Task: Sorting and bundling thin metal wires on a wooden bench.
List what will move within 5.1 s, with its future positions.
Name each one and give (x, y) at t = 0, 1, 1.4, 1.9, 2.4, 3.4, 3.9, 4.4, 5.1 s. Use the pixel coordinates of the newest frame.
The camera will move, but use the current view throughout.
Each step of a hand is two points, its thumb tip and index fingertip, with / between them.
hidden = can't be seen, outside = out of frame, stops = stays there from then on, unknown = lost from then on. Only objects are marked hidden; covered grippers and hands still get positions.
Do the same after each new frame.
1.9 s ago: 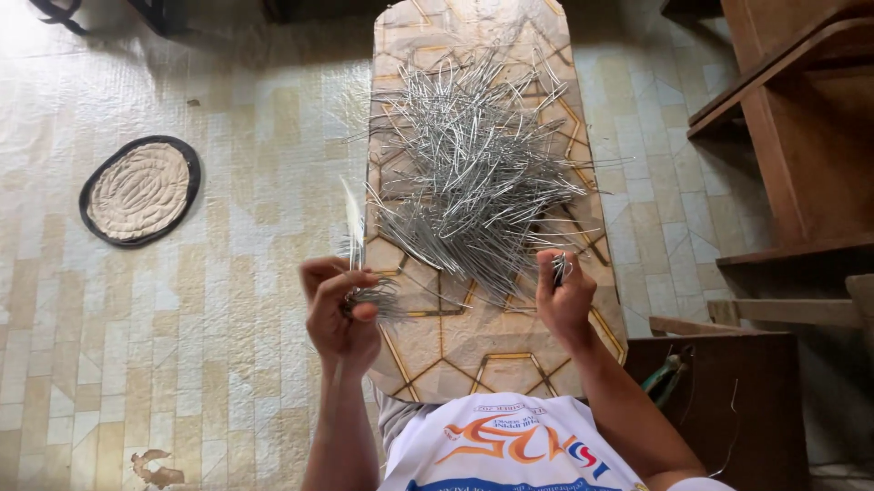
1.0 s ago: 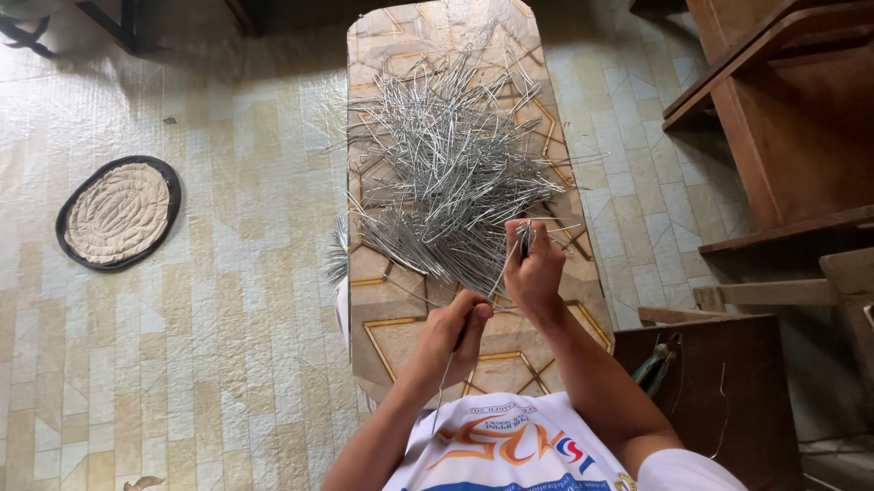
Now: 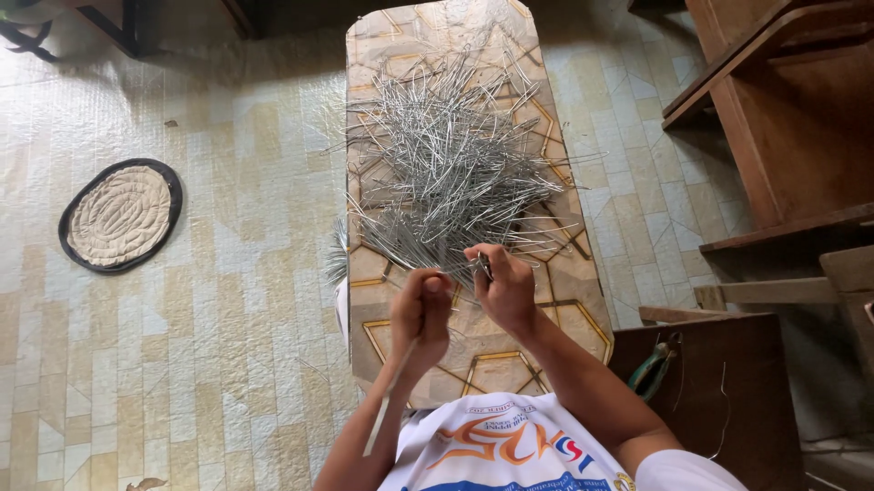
thick bundle of aligned silver wires: (432, 291) (435, 328) (478, 329) (485, 318) (491, 318) (485, 299) (353, 296) (396, 329) (432, 315)
long bent single wire: (414, 341) (424, 352) (468, 341) (482, 331) (486, 334) (479, 331) (303, 264) (364, 364) (420, 348)
small bunch of silver wires: (483, 267) (544, 217) (540, 220) (535, 224) (534, 225) (512, 237) (526, 234) (545, 235) (534, 240)
left hand: (438, 286)/(452, 288) (446, 326)/(455, 332) (489, 325)/(492, 336) (497, 307)/(507, 321) (502, 309)/(513, 323) (487, 290)/(504, 298) (304, 287)/(331, 293) (375, 301)/(396, 308) (435, 307)/(451, 321)
right hand: (468, 257)/(470, 254) (533, 202)/(535, 205) (527, 204)/(533, 205) (526, 202)/(526, 202) (527, 208)/(529, 205) (503, 223)/(503, 217) (516, 223)/(522, 221) (575, 200)/(527, 223) (522, 226)/(527, 221)

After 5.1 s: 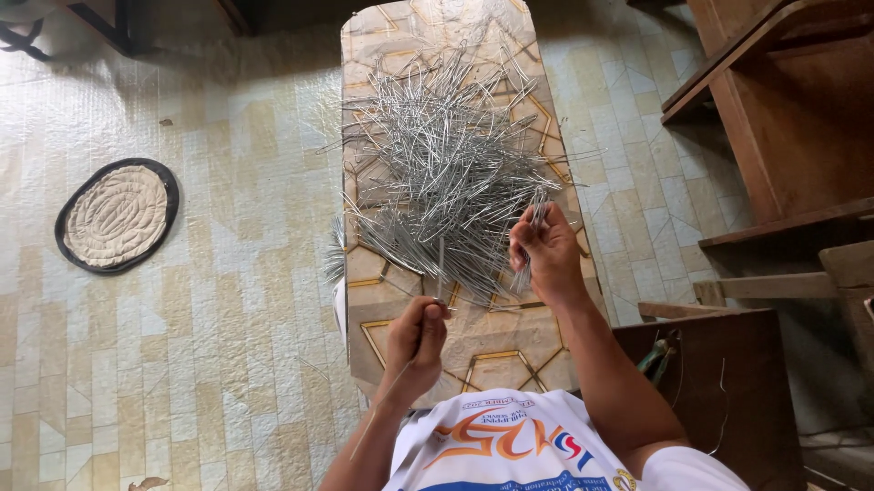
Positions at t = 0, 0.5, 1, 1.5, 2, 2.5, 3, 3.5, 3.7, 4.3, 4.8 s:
thick bundle of aligned silver wires: (429, 314) (464, 319) (451, 306) (355, 296) (295, 322) (395, 319) (441, 317) (430, 311) (419, 317) (351, 303) (345, 305)
long bent single wire: (417, 348) (456, 341) (440, 337) (283, 274) (223, 296) (370, 360) (430, 341) (419, 340) (395, 330) (325, 335) (327, 345)
small bunch of silver wires: (531, 237) (525, 241) (502, 263) (509, 262) (557, 242) (535, 245) (521, 261) (494, 281) (489, 290) (547, 253) (555, 249)
left hand: (432, 306)/(449, 320) (476, 308)/(486, 323) (459, 294)/(475, 309) (288, 293)/(316, 303) (228, 305)/(255, 316) (396, 306)/(408, 314) (457, 307)/(465, 320) (443, 296)/(455, 310) (411, 283)/(420, 280) (342, 271)/(353, 271) (349, 287)/(351, 285)
right hand: (519, 223)/(525, 219) (491, 236)/(511, 235) (473, 263)/(490, 252) (484, 258)/(500, 253) (541, 236)/(542, 227) (522, 244)/(522, 241) (508, 265)/(501, 263) (483, 296)/(481, 296) (477, 304)/(475, 306) (530, 247)/(527, 244) (537, 239)/(535, 234)

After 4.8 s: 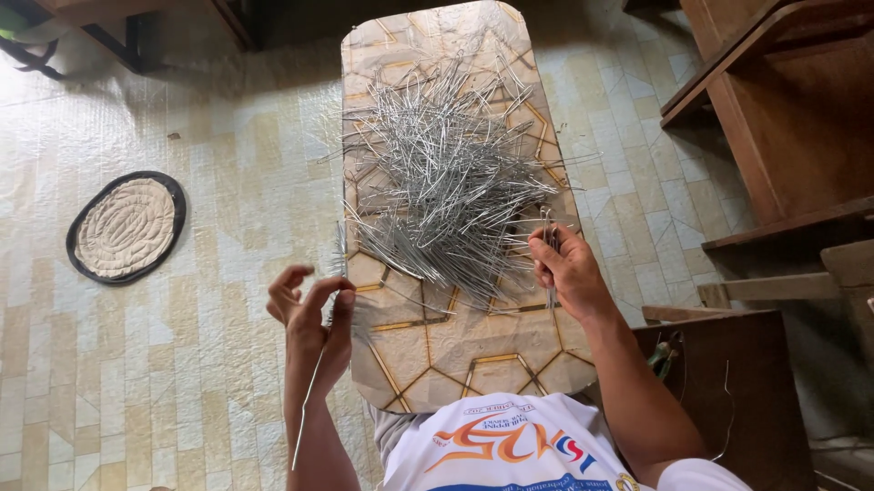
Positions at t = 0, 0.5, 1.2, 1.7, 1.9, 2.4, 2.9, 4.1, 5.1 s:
thick bundle of aligned silver wires: (343, 308) (396, 305) (425, 308) (425, 308) (425, 308) (403, 301) (408, 309) (438, 317) (428, 332)
long bent single wire: (325, 348) (379, 328) (409, 336) (408, 338) (408, 338) (355, 331) (399, 319) (420, 327) (406, 332)
small bunch of silver wires: (550, 251) (520, 241) (496, 227) (486, 243) (481, 245) (469, 292) (505, 254) (475, 295) (436, 323)
left hand: (346, 291)/(348, 289) (403, 287)/(420, 299) (439, 290)/(450, 309) (442, 289)/(452, 307) (441, 287)/(452, 305) (373, 273)/(408, 245) (430, 296)/(438, 295) (404, 320)/(465, 286) (377, 301)/(403, 338)
right hand: (533, 242)/(530, 237) (498, 241)/(496, 240) (482, 223)/(478, 221) (469, 250)/(466, 246) (466, 257)/(462, 252) (453, 300)/(457, 296) (498, 263)/(486, 251) (472, 294)/(464, 298) (427, 325)/(429, 339)

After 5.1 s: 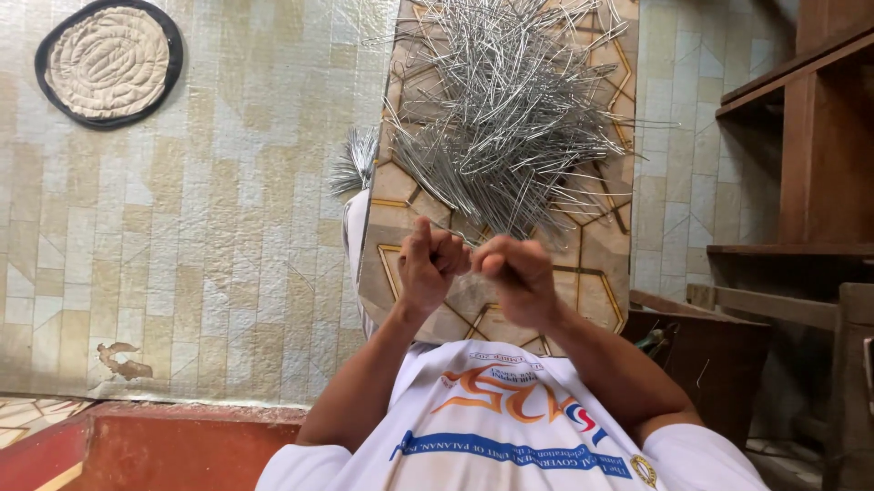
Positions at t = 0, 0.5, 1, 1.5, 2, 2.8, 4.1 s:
thick bundle of aligned silver wires: (460, 265) (472, 252) (487, 271) (489, 282) (429, 255) stops
long bent single wire: (437, 259) (423, 258) (466, 268) (460, 285) (398, 267) stops
small bunch of silver wires: (489, 259) (511, 230) (560, 229) (568, 232) hidden hidden hidden
loose handful of silver wires: hidden hidden hidden hidden hidden (525, 185) (554, 160)
left hand: (414, 218)/(431, 264) (404, 219)/(443, 264) (522, 274)/(524, 257) (521, 274)/(520, 280) (455, 236)/(456, 247) stops
right hand: (483, 259)/(474, 274) (518, 214)/(496, 242) (577, 221)/(547, 248) (594, 222)/(560, 242) (466, 202)/(484, 174) (510, 193)/(509, 171) (538, 196)/(547, 179)

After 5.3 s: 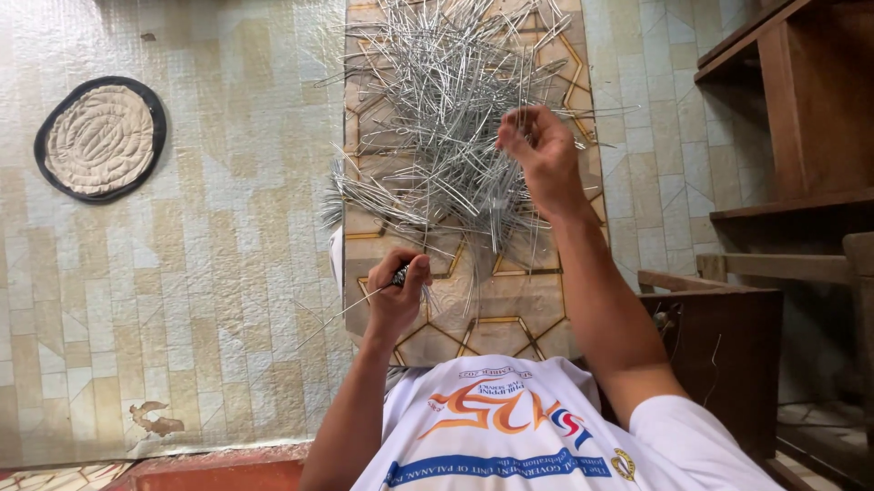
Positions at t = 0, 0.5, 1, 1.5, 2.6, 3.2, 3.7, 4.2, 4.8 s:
thick bundle of aligned silver wires: (403, 277) (404, 276) (404, 275) (406, 273) (414, 279) (421, 281) (413, 292) (338, 284) (383, 278)
long bent single wire: (369, 296) (368, 295) (368, 295) (372, 290) (382, 296) (386, 299) (367, 293) (299, 234) (350, 295)
loose handful of silver wires: (513, 157) (560, 104) (584, 111) (564, 207) (512, 218) (496, 227) (472, 277) (657, 354) (690, 412)
left hand: (425, 255)/(429, 266) (425, 258)/(426, 265) (425, 257)/(426, 264) (427, 252)/(431, 262) (438, 262)/(440, 270) (445, 265)/(444, 272) (404, 261)/(416, 273) (327, 260)/(330, 260) (404, 260)/(406, 259)
right hand: (498, 130)/(505, 122) (564, 81)/(544, 91) outside/(662, 18) (558, 210)/(546, 204) (482, 211)/(489, 238) (466, 224)/(480, 253) (450, 280)/(470, 298) (751, 337)/(772, 354) (759, 287)/(764, 317)

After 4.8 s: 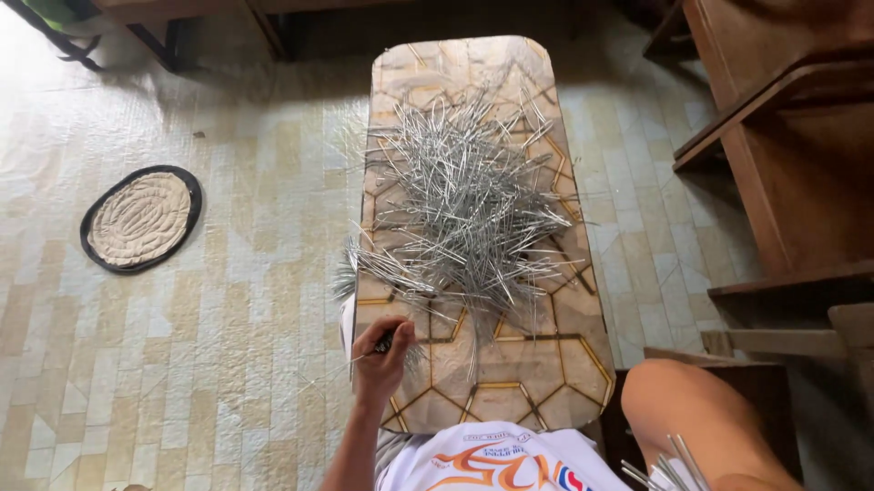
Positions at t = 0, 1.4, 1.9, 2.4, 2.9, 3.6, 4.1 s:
thick bundle of aligned silver wires: (389, 342) (389, 349) (393, 344) (414, 352) (410, 352) (418, 349) (435, 335)
long bent single wire: (358, 357) (355, 368) (355, 367) (365, 362) (366, 358) (375, 359) (396, 344)
loose handful of silver wires: (672, 471) outside (520, 347) (513, 343) (513, 341) (487, 258) (505, 265)
left hand: (409, 326)/(411, 325) (407, 329)/(414, 334) (409, 324)/(418, 331) (429, 330)/(436, 339) (427, 330)/(433, 339) (437, 326)/(443, 337) (459, 318)/(460, 327)
right hand: (713, 348)/(723, 375) (669, 418)/(667, 404) (503, 338)/(495, 352) (492, 336)/(492, 347) (494, 335)/(489, 344) (471, 256)/(458, 262) (497, 262)/(481, 267)

